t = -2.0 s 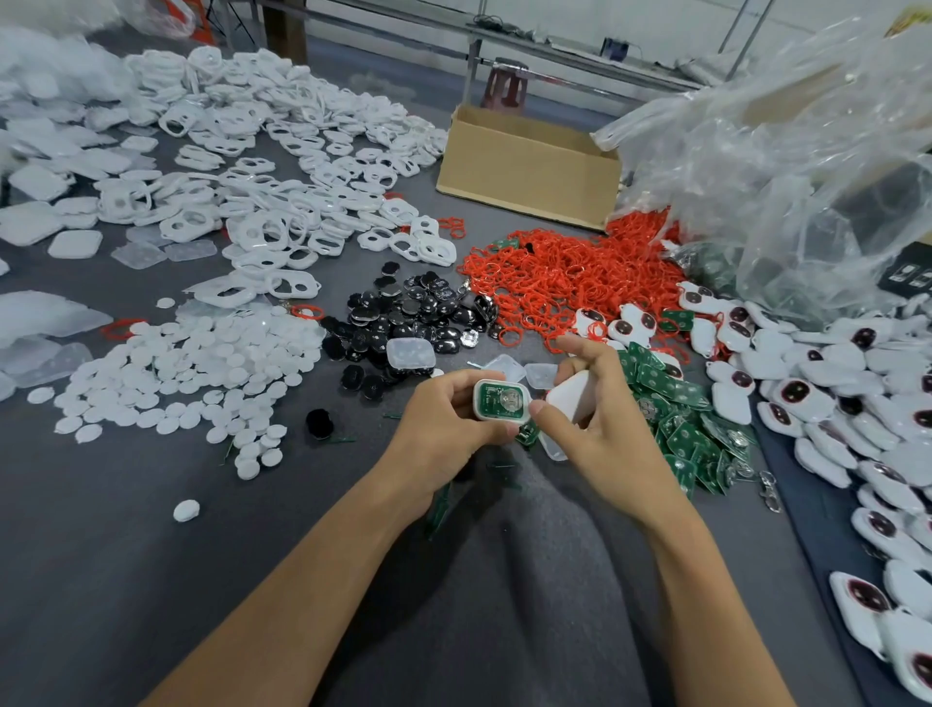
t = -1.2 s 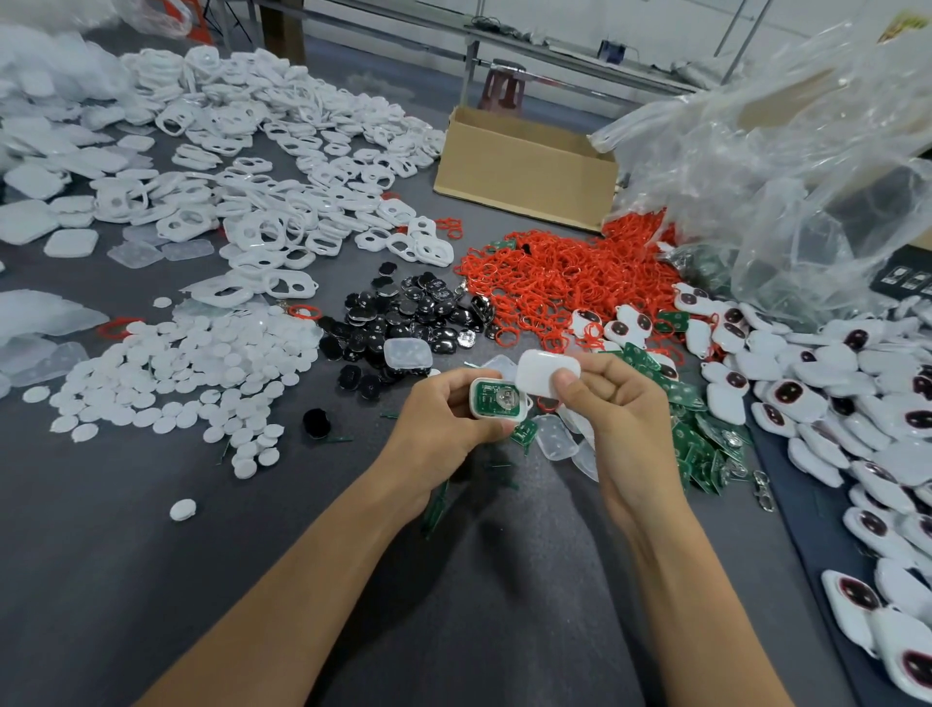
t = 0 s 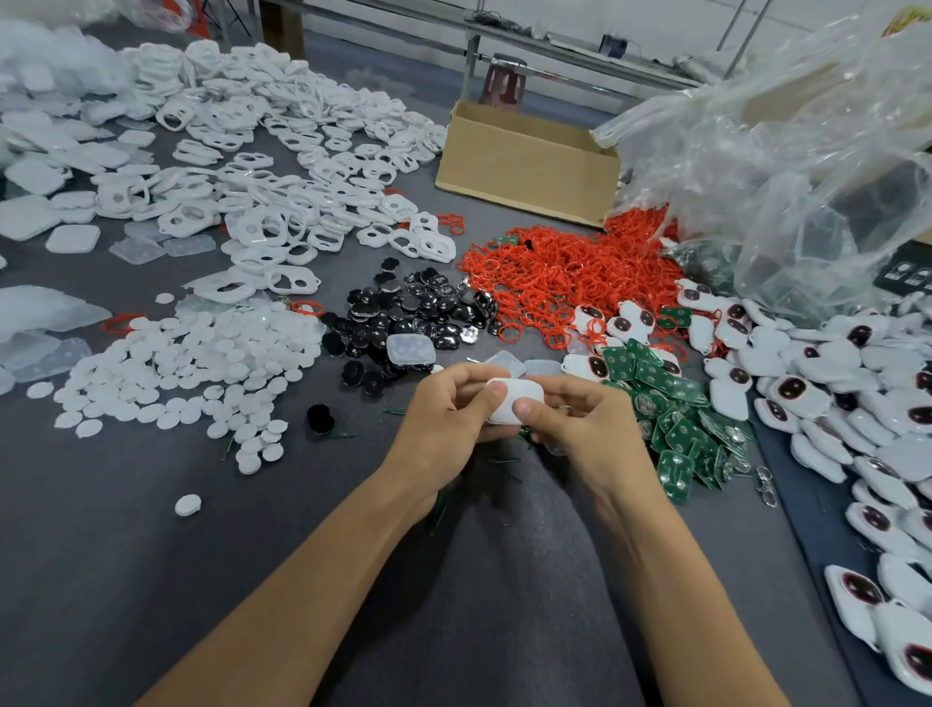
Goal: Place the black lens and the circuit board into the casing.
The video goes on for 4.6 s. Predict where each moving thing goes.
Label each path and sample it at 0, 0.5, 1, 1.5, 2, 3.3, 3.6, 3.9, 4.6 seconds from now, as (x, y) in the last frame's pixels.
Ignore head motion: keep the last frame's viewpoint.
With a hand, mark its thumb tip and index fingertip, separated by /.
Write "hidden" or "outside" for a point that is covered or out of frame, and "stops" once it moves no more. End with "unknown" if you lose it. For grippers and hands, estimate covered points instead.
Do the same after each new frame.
white back cover: (513, 399) (522, 404) (523, 410) (522, 400) (524, 401) (538, 371) (574, 357) (610, 402) (580, 415)
left hand: (501, 387)/(512, 376) (508, 392)/(530, 378) (509, 391)/(532, 381) (508, 393)/(517, 379) (511, 398)/(520, 381) (534, 415)/(540, 392) (523, 415)/(527, 386) (510, 404)/(514, 379) (526, 427)/(520, 383)
right hand: (511, 406)/(516, 381) (519, 416)/(529, 399) (518, 411)/(528, 404) (527, 397)/(518, 399) (525, 400)/(538, 409) (562, 366)/(546, 382) (607, 349)/(590, 348) (606, 396)/(586, 390) (526, 404)/(527, 389)

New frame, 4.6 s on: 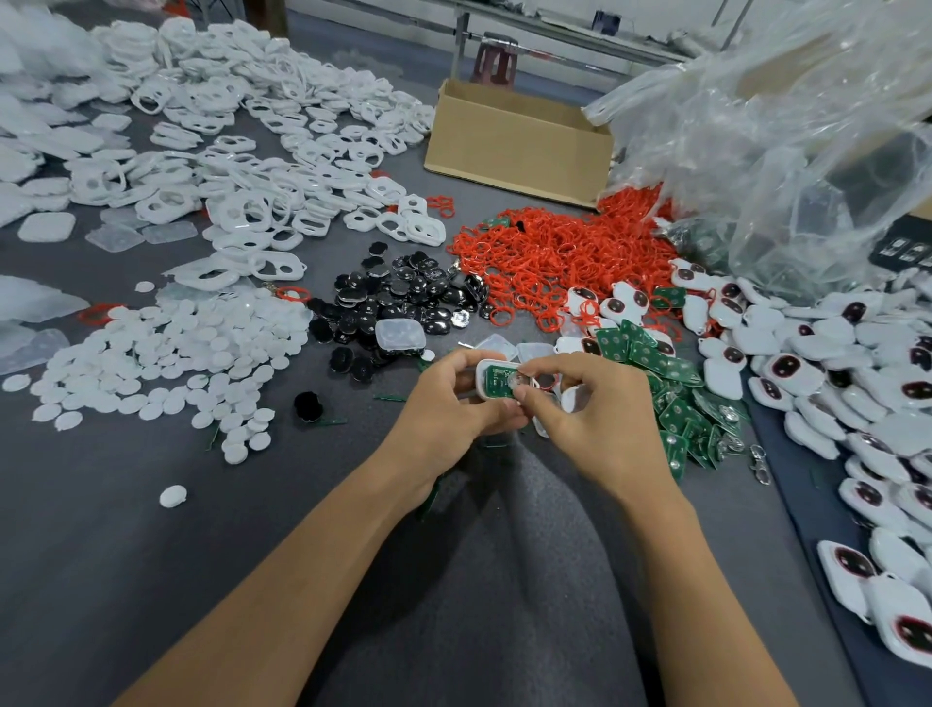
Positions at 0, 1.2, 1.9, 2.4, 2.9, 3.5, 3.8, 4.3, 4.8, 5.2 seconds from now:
white back cover: (572, 396) (571, 396) (578, 379) (593, 378) (575, 386) (593, 378) (592, 358) (517, 383) (515, 387) (508, 385)
left hand: (519, 410)/(512, 366) (510, 398)/(517, 366) (505, 389)/(509, 366) (497, 390)/(511, 367) (499, 389)/(514, 367) (497, 388)/(511, 367) (495, 387)/(509, 366) (489, 390)/(524, 369) (502, 369)/(528, 382) (490, 367)/(520, 363)
right hand: (518, 387)/(519, 371) (517, 387)/(516, 369) (588, 334)/(577, 381) (592, 342)/(569, 356) (572, 358)/(573, 356) (597, 337)/(583, 351) (577, 350)/(585, 331) (504, 405)/(502, 334) (502, 411)/(499, 330) (529, 369)/(518, 379)

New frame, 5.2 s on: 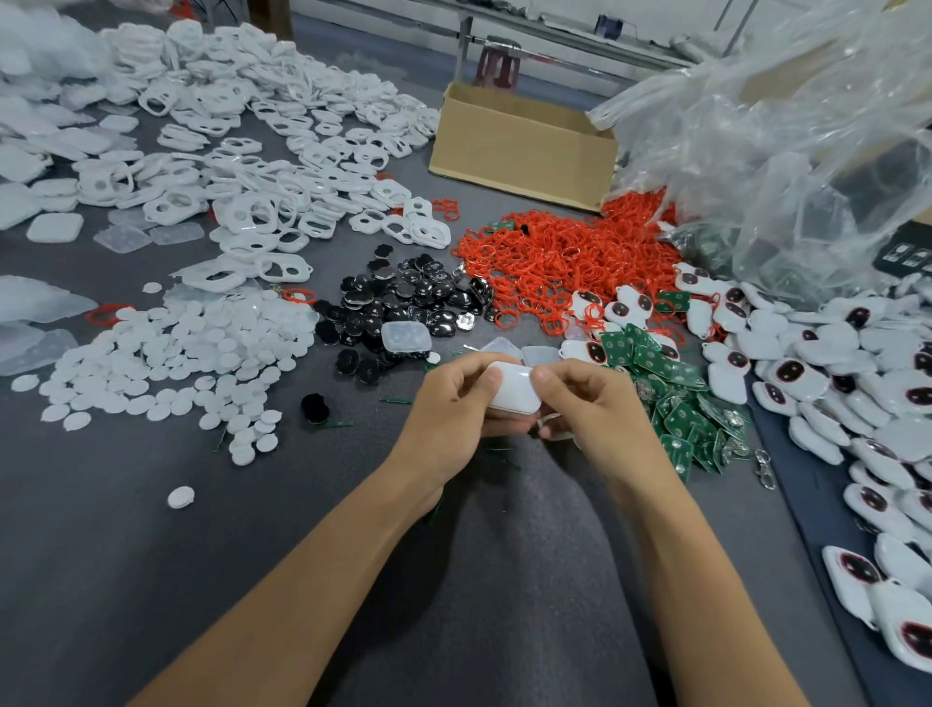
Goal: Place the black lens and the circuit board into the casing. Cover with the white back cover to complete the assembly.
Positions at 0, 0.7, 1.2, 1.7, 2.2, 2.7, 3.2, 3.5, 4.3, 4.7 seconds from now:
white casing with green circuit board: (511, 398) (510, 389) (504, 372) (520, 383) (524, 377) (826, 348) hidden hidden hidden hidden
white front casing with two holes: (284, 268) (284, 268) (284, 268) (284, 268) (284, 268) (284, 268) (284, 268) (321, 281) (463, 332) (474, 378)
left hand: (496, 371)/(526, 367) (504, 378)/(515, 361) (489, 363)/(498, 334) (499, 373)/(513, 350) (503, 369)/(515, 343) (485, 361)/(497, 344) (418, 286)/(441, 269) (296, 279)/(289, 268) (501, 354)/(468, 292) (516, 357)/(495, 369)
right hand: (535, 372)/(524, 383) (513, 385)/(510, 369) (501, 381)/(506, 381) (510, 397)/(496, 394) (516, 392)/(499, 388) (791, 364)/(847, 335) (543, 375)/(520, 355) (554, 377)/(530, 363) (521, 327)/(514, 327) (532, 355)/(533, 348)

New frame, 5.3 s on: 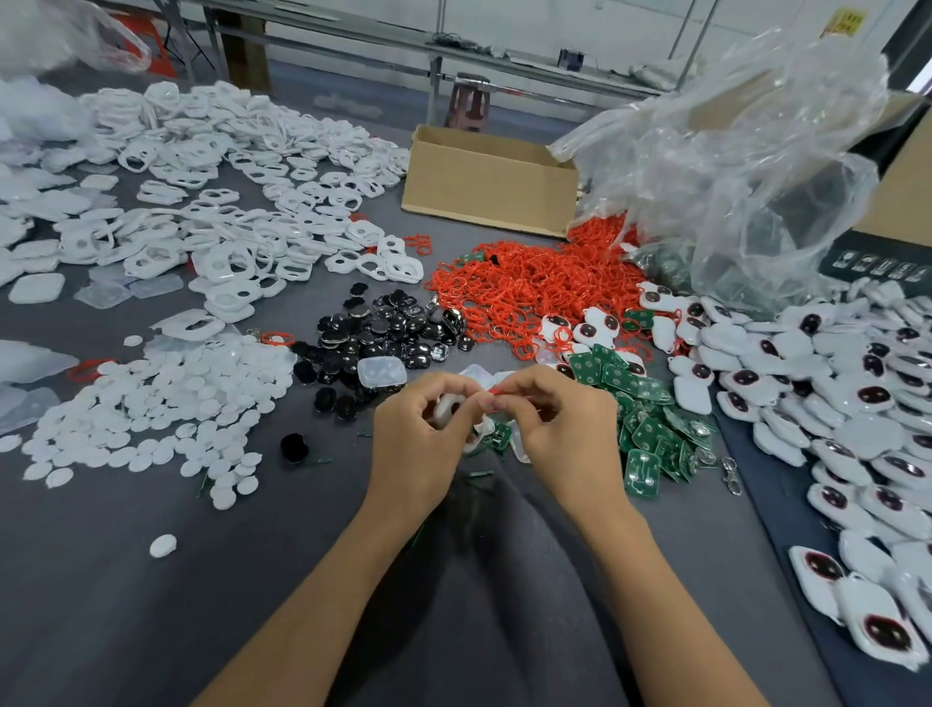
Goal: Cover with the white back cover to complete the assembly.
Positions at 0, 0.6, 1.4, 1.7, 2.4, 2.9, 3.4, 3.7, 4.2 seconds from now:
white front casing with two holes: (459, 414) (485, 403) (485, 424) (487, 425) (490, 411) (492, 409) (493, 402) (499, 407) (491, 414)
left hand: (486, 393)/(485, 397) (487, 398)/(484, 371) (503, 400)/(501, 403) (502, 400)/(503, 401) (502, 409)/(495, 373) (495, 396)/(495, 375) (489, 390)/(504, 371) (495, 392)/(513, 376) (484, 397)/(503, 382)
right hand: (498, 397)/(494, 395) (515, 388)/(504, 373) (510, 392)/(499, 382) (510, 395)/(500, 384) (513, 386)/(507, 387) (510, 384)/(507, 383) (508, 392)/(510, 375) (507, 397)/(503, 378) (501, 393)/(492, 386)

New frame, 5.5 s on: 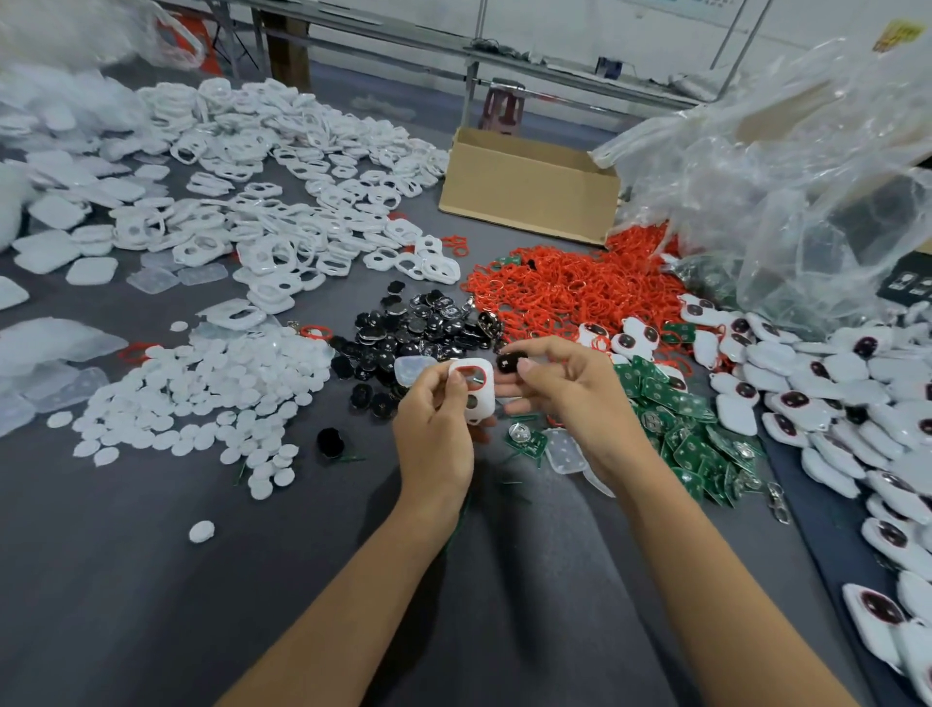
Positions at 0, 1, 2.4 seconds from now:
white front casing with two holes: (470, 389) (518, 409) (537, 408)
red plastic ring: (470, 378) (518, 401) (539, 397)
black oval lens: (511, 361) (518, 401) (539, 397)
left hand: (454, 370)/(481, 371) (515, 389)/(533, 392) (526, 388)/(533, 394)
right hand: (517, 367)/(500, 355) (536, 404)/(534, 390) (551, 403)/(541, 370)

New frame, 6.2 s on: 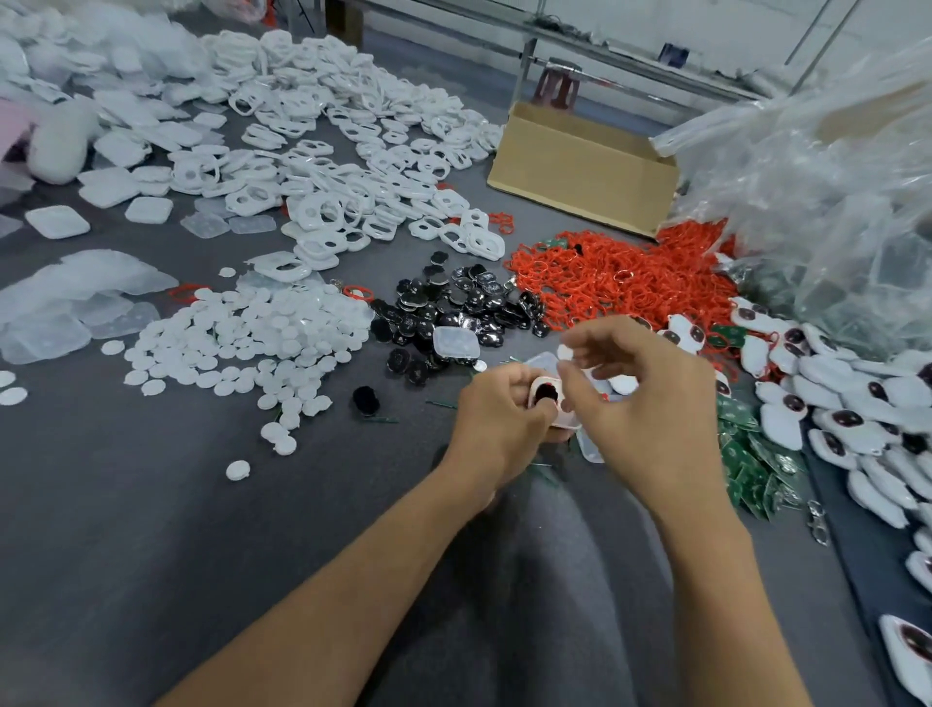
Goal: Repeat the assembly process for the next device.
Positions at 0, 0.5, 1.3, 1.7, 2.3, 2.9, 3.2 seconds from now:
small white round button: (565, 353) (570, 412) (567, 405) (562, 409) (555, 406) (557, 403) (562, 403)
translucent plastic insert: (590, 446) (590, 446) (590, 446) (590, 446) (594, 439) (605, 415) (631, 400)
left hand: (543, 404)/(554, 395) (548, 409)/(560, 400) (544, 402)/(558, 388) (551, 408)/(554, 391) (544, 404)/(543, 386) (547, 397)/(546, 385) (569, 437)/(552, 382)
right hand: (566, 373)/(560, 349) (574, 423)/(559, 402) (595, 393)/(587, 387) (608, 388)/(589, 397) (602, 439)/(576, 404) (629, 398)/(620, 396) (636, 388)/(649, 359)

